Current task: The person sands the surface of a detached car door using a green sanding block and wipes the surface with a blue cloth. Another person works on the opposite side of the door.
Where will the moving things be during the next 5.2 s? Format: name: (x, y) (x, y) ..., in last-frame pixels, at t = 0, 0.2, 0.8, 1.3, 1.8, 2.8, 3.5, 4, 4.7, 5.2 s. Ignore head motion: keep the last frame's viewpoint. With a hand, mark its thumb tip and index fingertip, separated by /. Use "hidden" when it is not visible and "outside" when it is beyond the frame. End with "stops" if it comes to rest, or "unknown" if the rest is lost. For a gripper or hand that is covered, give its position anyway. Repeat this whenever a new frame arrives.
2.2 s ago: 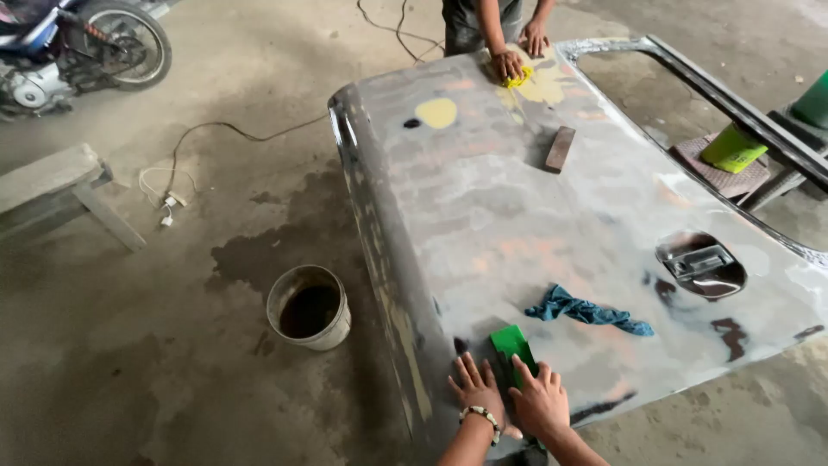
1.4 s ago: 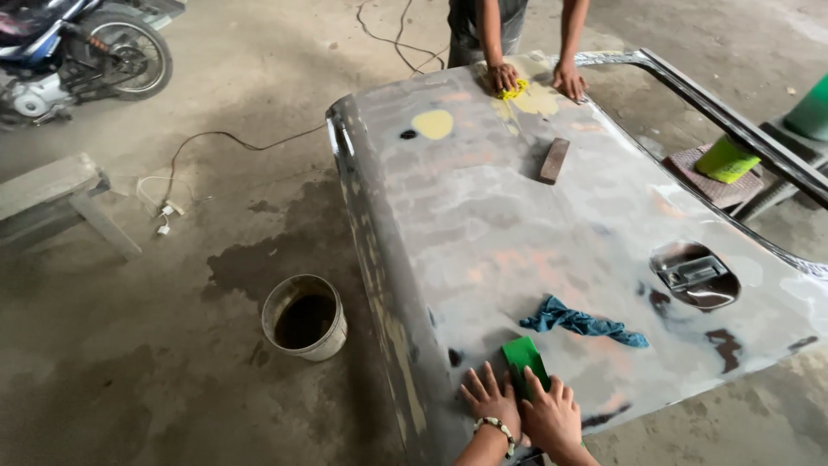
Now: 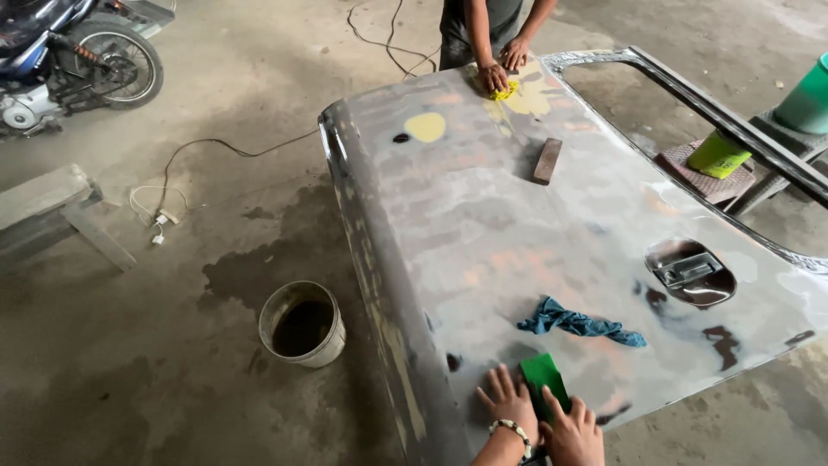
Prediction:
green sanding block: (551, 400) (561, 388) (576, 390) (573, 404) (598, 389) (614, 385) (625, 366) (640, 359) (660, 363) (641, 355)
left hand: (541, 431)/(516, 373) (540, 429)/(523, 375) (554, 449)/(528, 375) (540, 395)/(527, 360) (574, 442)/(546, 367) (577, 431)/(547, 357) (569, 378)/(563, 354) (610, 414)/(564, 343) (618, 417)/(567, 342) (598, 371)/(592, 339)
right hand: (542, 428)/(546, 388) (548, 408)/(556, 372) (562, 413)/(565, 375) (559, 428)/(561, 386) (579, 402)/(582, 365) (593, 396)/(594, 360) (600, 379)/(603, 343) (618, 375)/(621, 338) (642, 378)/(650, 345) (623, 372)/(626, 336)

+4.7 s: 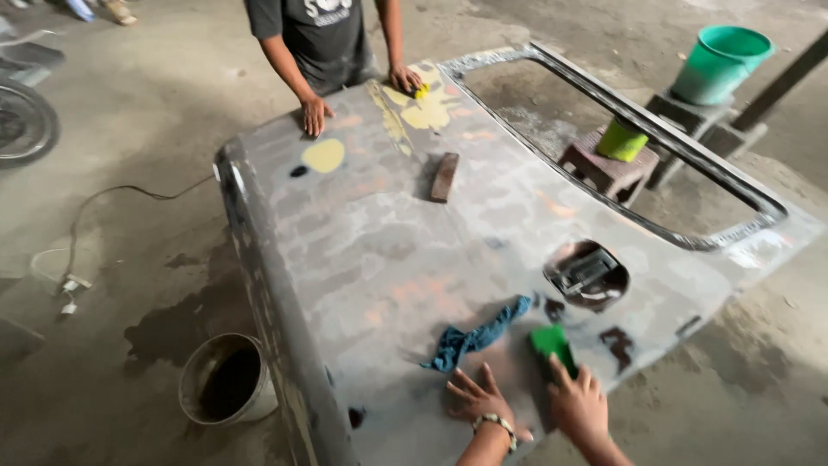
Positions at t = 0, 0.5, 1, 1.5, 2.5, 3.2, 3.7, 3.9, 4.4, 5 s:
green sanding block: (565, 374) (548, 368) (560, 381) (575, 365) (574, 349) (579, 334) (579, 335) (588, 345) (596, 330) (600, 346)
left hand: (531, 437)/(480, 364) (513, 388)/(504, 356) (509, 390)/(511, 342) (540, 408)/(526, 346) (520, 371)/(519, 334) (560, 400)/(524, 328) (560, 395)/(537, 323) (539, 365)/(540, 311) (570, 392)/(539, 317) (574, 380)/(541, 320)
right hand: (551, 391)/(554, 357) (534, 388)/(532, 350) (548, 407)/(544, 362) (558, 378)/(558, 345) (557, 365)/(554, 330) (561, 350)/(560, 314) (567, 357)/(565, 317) (574, 366)/(572, 326) (581, 344)/(582, 308) (585, 361)/(582, 321)

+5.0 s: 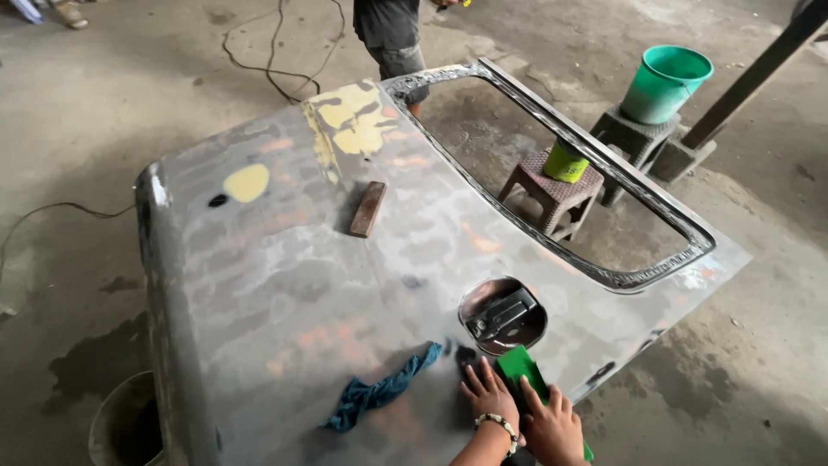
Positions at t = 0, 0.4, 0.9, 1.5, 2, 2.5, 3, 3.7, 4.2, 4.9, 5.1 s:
green sanding block: (543, 403) (550, 402) (564, 380) (561, 376) (573, 351) (580, 313) (592, 311) (603, 321) (610, 318) (595, 311) (592, 332)
left hand: (519, 436)/(489, 368) (519, 431)/(503, 366) (530, 442)/(501, 368) (531, 386)/(523, 346) (553, 379)/(534, 330) (569, 396)/(535, 316) (562, 389)/(535, 315) (568, 392)/(544, 313) (565, 395)/(542, 317) (568, 388)/(531, 315) (554, 372)/(531, 318)
right hand: (529, 418)/(527, 375) (532, 419)/(532, 374) (542, 390)/(548, 352) (542, 386)/(546, 349) (554, 362)/(550, 327) (565, 326)/(566, 293) (575, 321)/(578, 290) (586, 328)/(593, 300) (592, 327)/(597, 299) (580, 320)/(581, 289) (580, 351)/(573, 313)

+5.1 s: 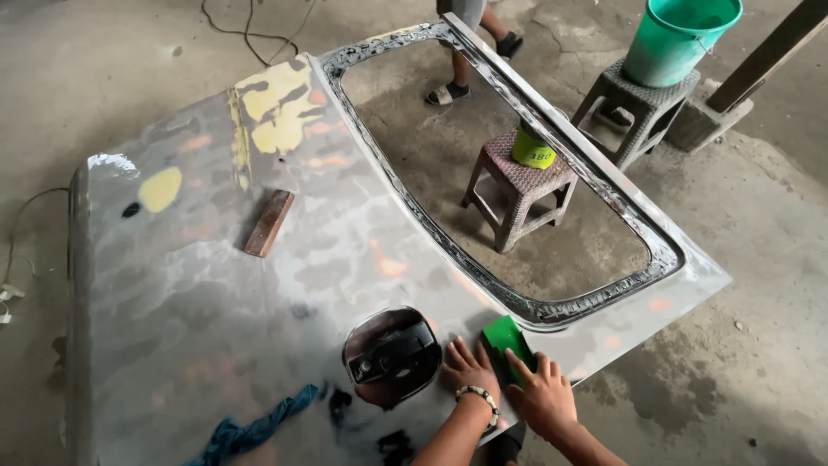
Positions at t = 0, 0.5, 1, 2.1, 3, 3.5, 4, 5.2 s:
green sanding block: (525, 370) (548, 357) (548, 349) (612, 329) (611, 337) (584, 347) (588, 343) (532, 366)
left hand: (495, 400)/(474, 340) (515, 419)/(486, 339) (495, 369)/(482, 342) (558, 399)/(532, 329) (555, 394)/(531, 323) (554, 398)/(529, 335) (507, 417)/(488, 358) (462, 442)/(457, 394)
right hand: (510, 390)/(507, 346) (531, 368)/(535, 331) (532, 363)/(534, 323) (592, 331)/(605, 301) (592, 346)/(600, 311) (567, 355)/(572, 320) (565, 350)/(575, 319) (513, 371)/(523, 337)

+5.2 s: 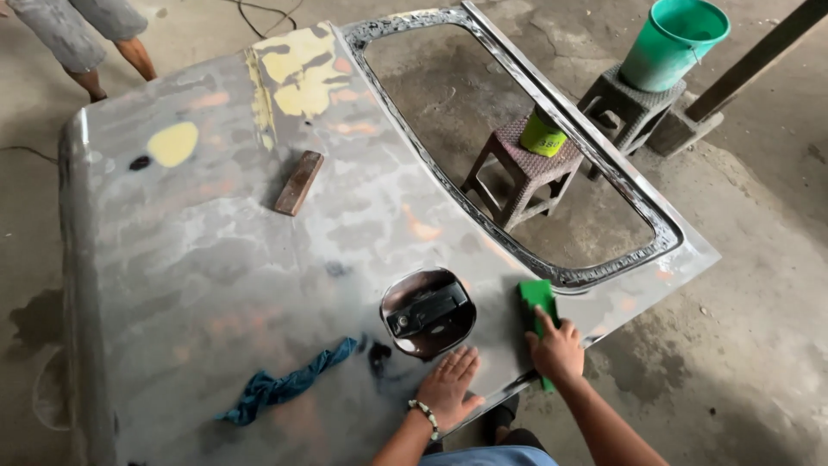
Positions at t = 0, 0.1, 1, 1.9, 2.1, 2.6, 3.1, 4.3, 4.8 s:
green sanding block: (546, 333) (539, 337) (495, 369) (492, 368) (492, 371) (431, 404) (379, 428) (454, 356) (466, 385)
blue cloth: (287, 384) (287, 384) (287, 384) (287, 384) (287, 384) (396, 376) (349, 417) (463, 364) (377, 333)
left hand: (480, 400)/(475, 356) (478, 400)/(472, 359) (475, 394)/(471, 362) (435, 396)/(420, 364) (310, 379)/(252, 386) (408, 400)/(398, 391) (350, 406)/(349, 400) (491, 344)/(478, 346) (380, 347)/(371, 306)
right hand: (528, 337)/(538, 306) (522, 345)/(530, 310) (479, 381)/(483, 341) (478, 385)/(480, 345) (477, 384)/(479, 347) (415, 412)/(421, 372) (374, 423)/(387, 392) (461, 355)/(459, 338) (461, 377)/(471, 356)

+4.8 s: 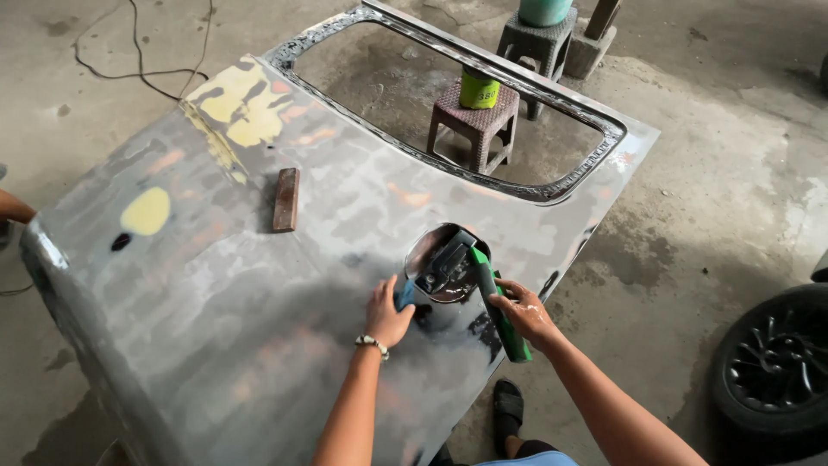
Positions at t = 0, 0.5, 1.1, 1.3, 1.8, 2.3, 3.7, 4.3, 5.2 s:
green sanding block: (499, 304) (529, 309) (542, 272) (517, 294) (551, 273) (611, 213) (674, 159) (668, 141) (651, 140)
blue cloth: (405, 296) (493, 307) (468, 283) (472, 323) (511, 261) (580, 194) (639, 146) (669, 80) (690, 86)
left hand: (412, 307)/(391, 275) (498, 320)/(481, 294) (473, 292)/(456, 276) (486, 334)/(466, 313) (534, 273)/(512, 249) (591, 202)/(580, 186) (645, 160)/(640, 140) (677, 73)/(659, 85) (699, 88)/(678, 92)
right hand: (493, 298)/(494, 281) (523, 304)/(530, 286) (541, 269)/(542, 253) (517, 289)/(514, 276) (548, 271)/(554, 252) (611, 206)/(610, 198) (673, 153)/(670, 148) (679, 130)/(667, 144) (669, 135)/(651, 142)

